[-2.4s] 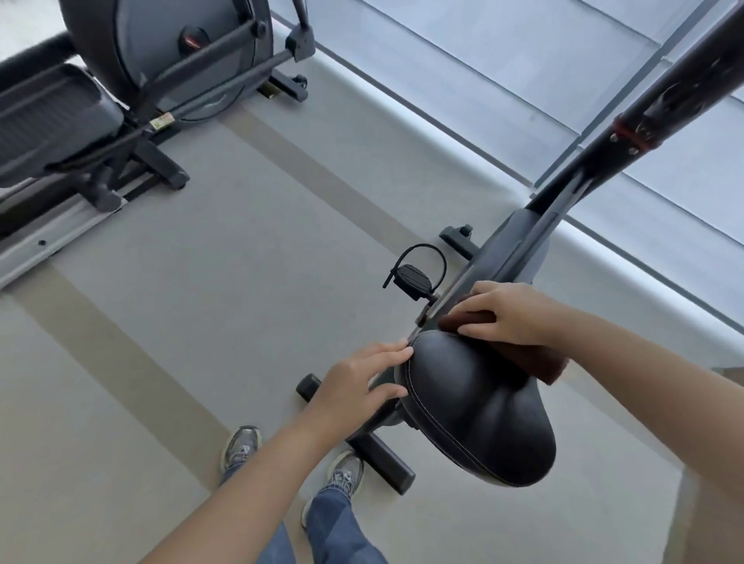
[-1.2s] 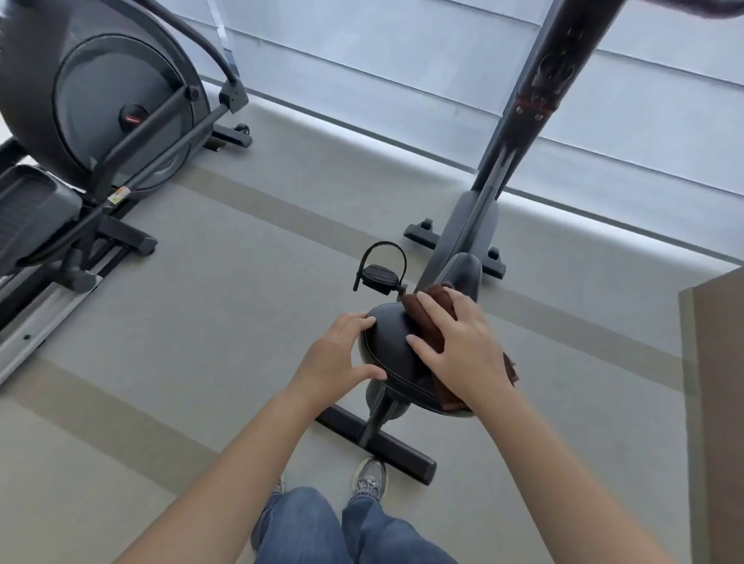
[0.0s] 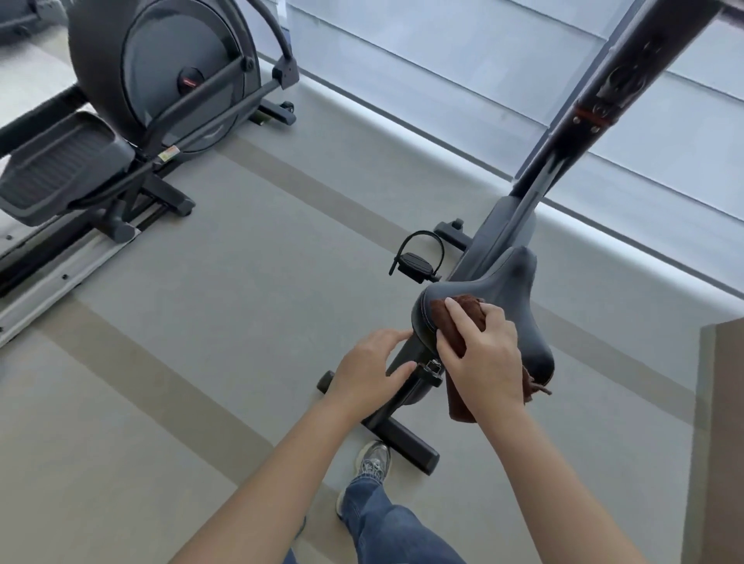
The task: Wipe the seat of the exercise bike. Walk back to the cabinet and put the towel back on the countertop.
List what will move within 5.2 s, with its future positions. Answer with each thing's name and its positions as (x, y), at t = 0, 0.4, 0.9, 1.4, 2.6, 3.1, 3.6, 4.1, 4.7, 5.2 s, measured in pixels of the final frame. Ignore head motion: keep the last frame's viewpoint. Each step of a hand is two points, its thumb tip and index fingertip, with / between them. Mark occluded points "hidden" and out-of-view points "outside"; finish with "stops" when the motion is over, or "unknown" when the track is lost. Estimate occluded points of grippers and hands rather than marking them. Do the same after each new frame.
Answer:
brown folded towel: (465, 355) (298, 370) outside outside hidden hidden hidden hidden hidden hidden
left hand: (414, 358)/(412, 326) (243, 374)/(244, 356) outside unknown
right hand: (439, 338)/(449, 304) (267, 347)/(269, 312) outside unknown

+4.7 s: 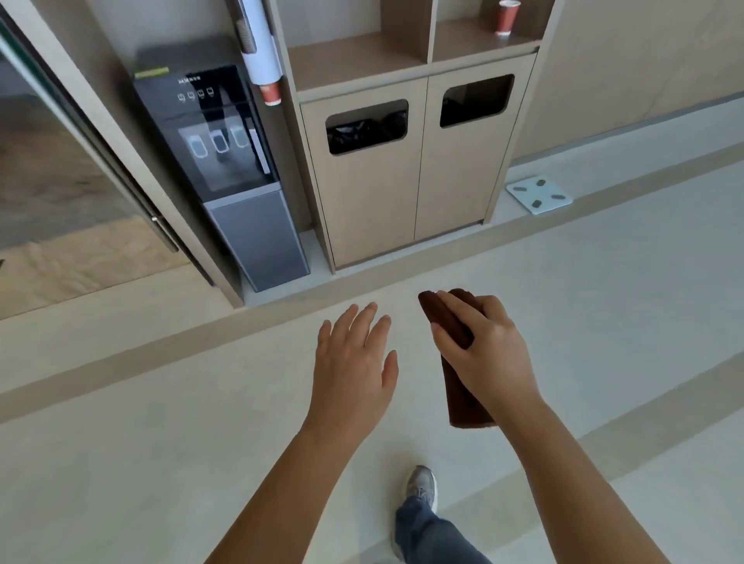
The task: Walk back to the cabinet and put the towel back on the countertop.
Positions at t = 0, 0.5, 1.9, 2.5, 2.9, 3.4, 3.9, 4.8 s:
brown folded towel: (460, 358) (431, 178) outside outside outside outside outside outside
left hand: (393, 364)/(381, 330) (382, 187)/(372, 178) outside outside outside outside outside outside
right hand: (436, 324)/(441, 287) (409, 159)/(410, 136) outside outside outside outside outside outside

